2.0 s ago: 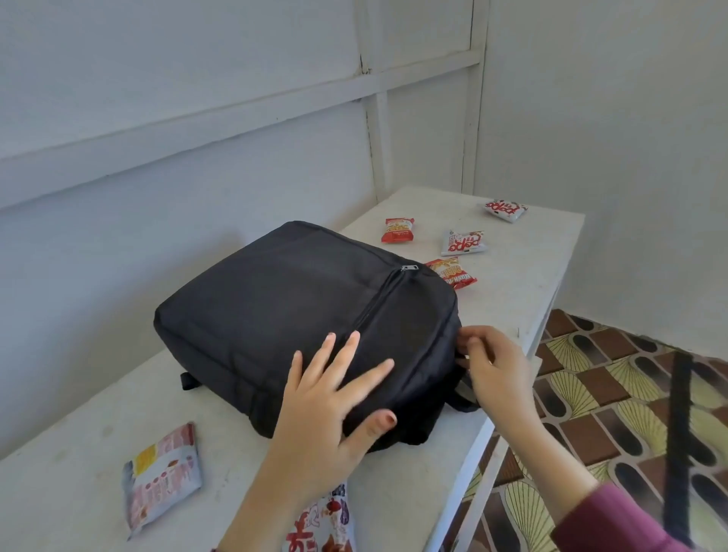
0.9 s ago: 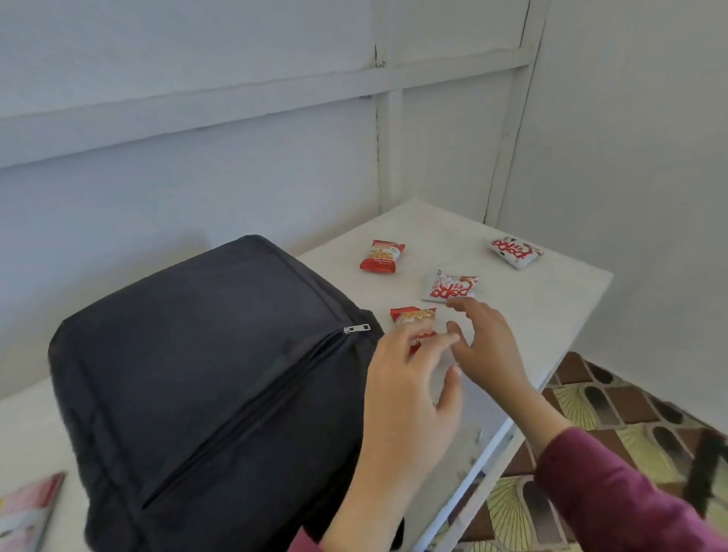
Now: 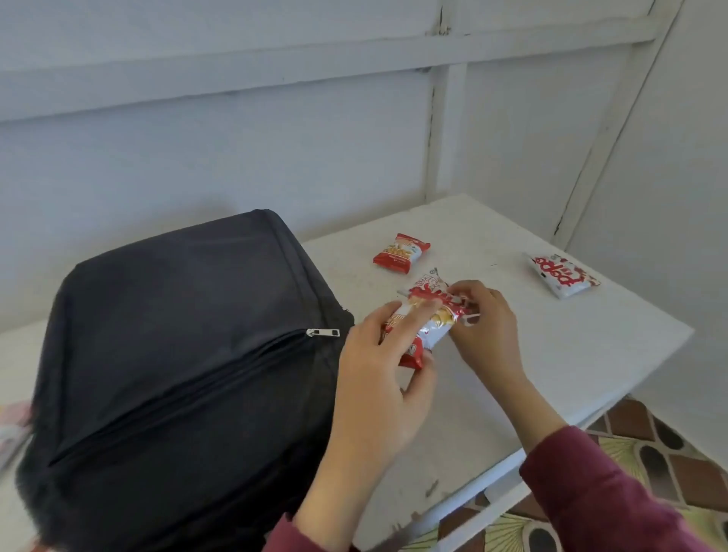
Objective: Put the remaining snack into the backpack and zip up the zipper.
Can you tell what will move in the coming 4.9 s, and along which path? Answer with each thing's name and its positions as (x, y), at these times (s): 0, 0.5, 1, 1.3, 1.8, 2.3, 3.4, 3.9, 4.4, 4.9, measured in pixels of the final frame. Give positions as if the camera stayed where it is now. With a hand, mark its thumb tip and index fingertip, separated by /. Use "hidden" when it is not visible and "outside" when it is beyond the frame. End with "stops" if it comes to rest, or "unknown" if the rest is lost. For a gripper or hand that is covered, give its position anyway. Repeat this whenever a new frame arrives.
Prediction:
black backpack: (188, 381) (188, 381) (188, 381) (209, 379) (208, 382) (202, 382) (199, 387) (188, 389) (209, 381) (223, 376)
white Popo snack packet: (441, 296) (255, 274) (233, 283) (217, 304) (198, 371) (198, 318) hidden hidden (180, 325) (180, 325)
small red snack packet: (419, 330) (158, 306) (127, 304) (133, 300) (105, 282) (90, 288) (74, 319) (103, 293) (166, 386) (150, 345)
left hand: (425, 352)/(435, 300) (152, 323)/(164, 278) (191, 390)/(194, 343) (161, 349)/(167, 328) (133, 298)/(138, 285) (131, 293)/(134, 284) (100, 418)/(91, 403) (135, 399)/(122, 367) (95, 312)/(95, 303) (86, 305)/(86, 298)
right hand: (440, 309)/(446, 293) (262, 282)/(266, 264) (243, 289)/(249, 270) (232, 312)/(238, 290) (216, 384)/(211, 359) (144, 397)/(178, 330) (90, 327)/(87, 316) (98, 298)/(88, 261) (186, 404)/(172, 372) (132, 436)/(138, 377)

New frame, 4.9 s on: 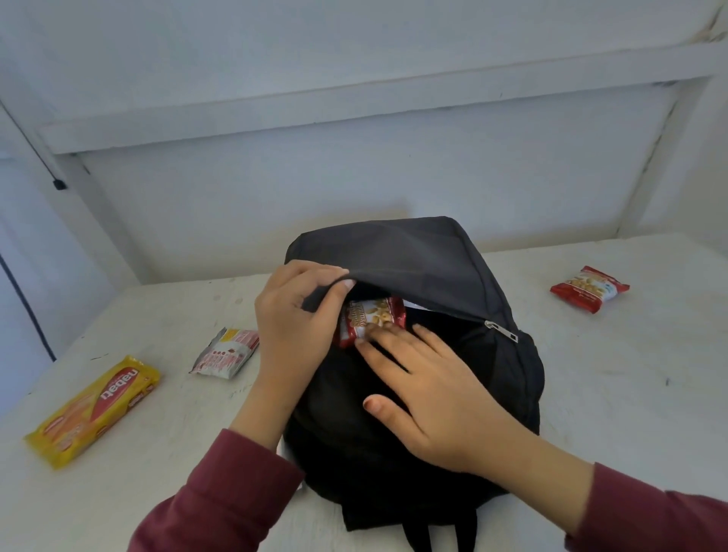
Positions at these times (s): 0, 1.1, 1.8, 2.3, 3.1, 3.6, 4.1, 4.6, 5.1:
black backpack: (409, 362) (420, 308) (420, 308) (420, 308) (420, 308) (420, 308) (405, 364) stops
white Popo snack packet: hidden outside outside outside (487, 264) (478, 271) (415, 343) (433, 317) (422, 354)
small red snack packet: (589, 289) (589, 289) (603, 284) (673, 264) (377, 273) (370, 264) (359, 264) (355, 265) (340, 276)
left hand: (343, 275)/(344, 270) (636, 360)/(669, 368) (616, 308)/(605, 284) (669, 280)/(684, 259) (376, 286)/(381, 264) (413, 351)/(416, 322) (391, 284)/(389, 283) (385, 283)/(386, 282) (354, 359)/(363, 341)
right hand: (361, 388)/(356, 342) (689, 361)/(665, 362) outside outside (486, 288)/(483, 259) (477, 297)/(483, 264) (436, 358)/(428, 346) (397, 370)/(413, 333) (403, 341)/(406, 349)

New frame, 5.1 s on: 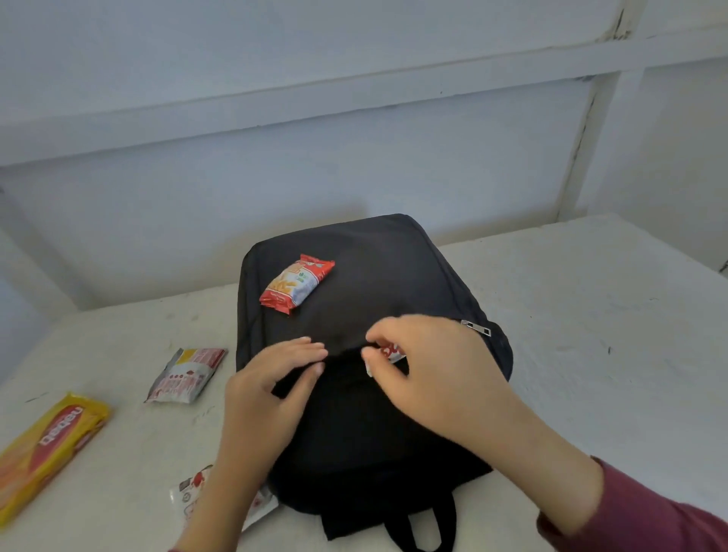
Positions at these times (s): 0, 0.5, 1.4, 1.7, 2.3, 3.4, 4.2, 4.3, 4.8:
black backpack: (370, 362) (369, 362) (376, 364) (376, 365) (377, 360) (348, 365) stops
white Popo snack packet: (384, 355) (389, 326) stops
small red snack packet: (297, 283) (285, 295) (348, 376) (328, 344) (342, 338) (345, 357) stops
white Popo snack packet: (222, 496) (222, 496) (222, 496) (222, 496) (222, 496) (180, 528) (142, 490) (149, 449) (375, 264)
pink, white and yellow snack packet: (185, 376) (185, 376) (185, 376) (185, 376) (185, 376) (185, 376) (167, 334) (165, 315) (270, 264)
left hand: (320, 367)/(327, 348) (303, 379)/(303, 348) (290, 317)/(290, 307) (288, 316)/(289, 307) (296, 326)/(300, 318) (158, 417)/(152, 386) (176, 351)/(172, 331) (179, 331)/(168, 310) (282, 281)/(276, 258)
right hand: (366, 343)/(370, 350) (282, 311)/(284, 282) (367, 405)/(365, 374) (355, 374)/(348, 331) (319, 398)/(316, 362) (171, 538)/(164, 495) (113, 537)/(135, 453) (133, 480)/(150, 401) (362, 275)/(377, 244)

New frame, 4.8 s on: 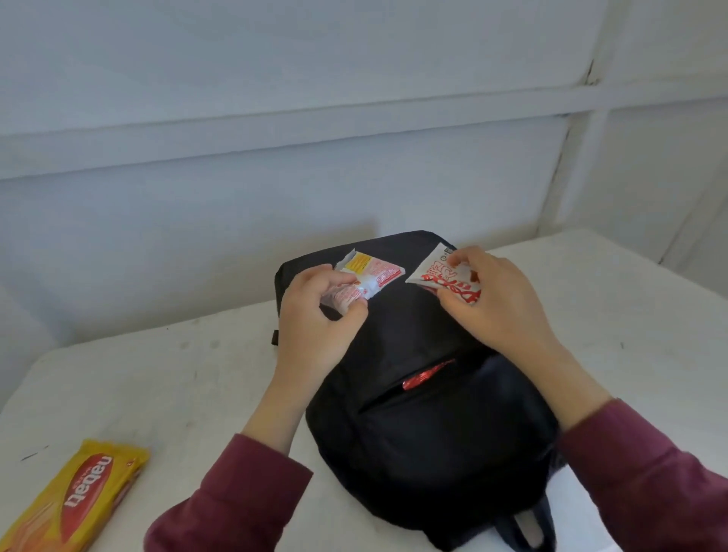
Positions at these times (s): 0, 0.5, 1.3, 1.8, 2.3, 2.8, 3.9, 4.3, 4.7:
black backpack: (421, 381) (421, 381) (437, 363) (439, 364) (439, 363) (439, 364) (436, 371) stops
white Popo snack packet: (447, 277) (467, 277) (476, 374) (470, 343) (469, 342) (473, 329) (481, 350) stops
pink, white and yellow snack packet: (364, 280) (399, 274) (417, 263) (417, 263) (417, 263) (417, 263) (353, 281) (393, 286) (459, 326)
left hand: (364, 297)/(356, 274) (414, 302)/(398, 259) (454, 295)/(451, 297) (453, 301)/(452, 303) (457, 306)/(453, 308) (455, 304)/(454, 301) (390, 382)/(385, 353) (396, 376)/(393, 351) (388, 352)/(395, 338)
right hand: (438, 288)/(447, 258) (460, 284)/(461, 263) (486, 386)/(475, 372) (462, 385)/(456, 351) (467, 364)/(473, 351) (451, 374)/(445, 345) (364, 282)/(348, 263) (402, 281)/(394, 267) (479, 337)/(466, 310)

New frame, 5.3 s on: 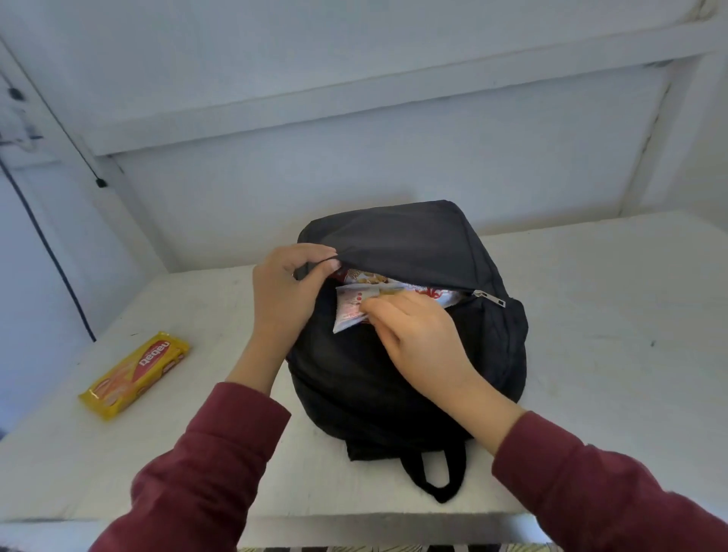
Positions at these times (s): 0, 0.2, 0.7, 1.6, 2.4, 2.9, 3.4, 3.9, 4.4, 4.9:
pink, white and yellow snack packet: (364, 305) (356, 292) (358, 303) (360, 316) stops
yellow Nabati wafer pack: (135, 374) (135, 374) (135, 374) (135, 374) (134, 368) (156, 359) (237, 279) (400, 319) (406, 308) (408, 300)
left hand: (333, 258)/(336, 249) (333, 259)/(336, 249) (333, 274)/(334, 266) (244, 354)/(244, 348) (102, 450)/(128, 428) (116, 451)/(127, 432) (228, 321)/(241, 312) (365, 278)/(370, 277) (363, 240)/(368, 242) (367, 249)/(371, 249)
right hand: (375, 314)/(366, 308) (366, 308)/(349, 290) (361, 344)/(356, 317) (258, 376)/(244, 355) (162, 375)/(167, 360) (151, 382)/(171, 346) (237, 323)/(254, 276) (409, 375)/(423, 317) (399, 340)/(418, 308) (401, 345)/(406, 308)

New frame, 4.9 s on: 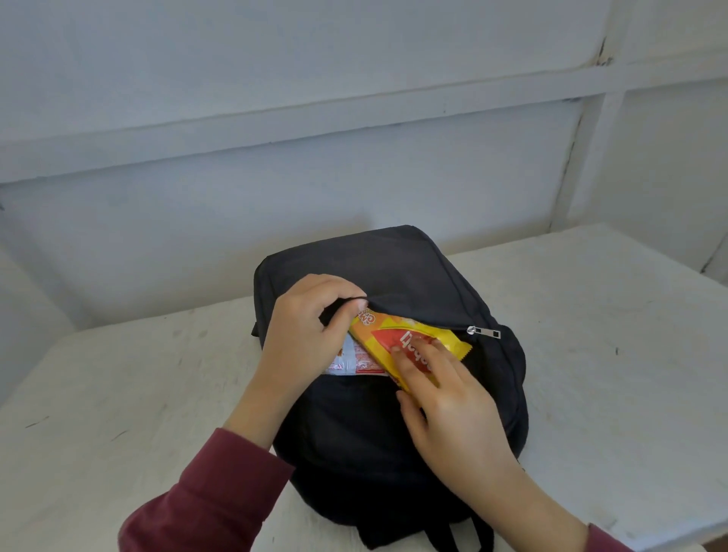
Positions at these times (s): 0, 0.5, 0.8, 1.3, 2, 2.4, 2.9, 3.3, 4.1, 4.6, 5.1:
black backpack: (387, 373) (385, 372) (384, 372) (384, 373) (378, 374) (371, 374) (367, 374) (364, 375) (370, 375) (379, 371) (385, 364)
yellow Nabati wafer pack: (407, 345) (379, 325) (393, 342) (407, 348) (416, 347) stops
left hand: (360, 295)/(363, 293) (359, 289)/(363, 288) (365, 307)/(370, 295) (390, 358)/(394, 314) (400, 364)/(394, 323) (464, 374)/(467, 364) (484, 339)/(487, 331) (472, 349)/(486, 354) (379, 395)/(389, 407) (399, 392)/(406, 394) (368, 398)/(343, 331)
right hand: (401, 395)/(402, 353) (405, 349)/(388, 332) (441, 353)/(425, 341) (415, 397)/(414, 358) (452, 383)/(438, 359) (490, 341)/(491, 330) (504, 340)/(480, 336) (484, 345)/(474, 315) (478, 340)/(469, 333) (407, 385)/(395, 349) (403, 372)/(395, 346)

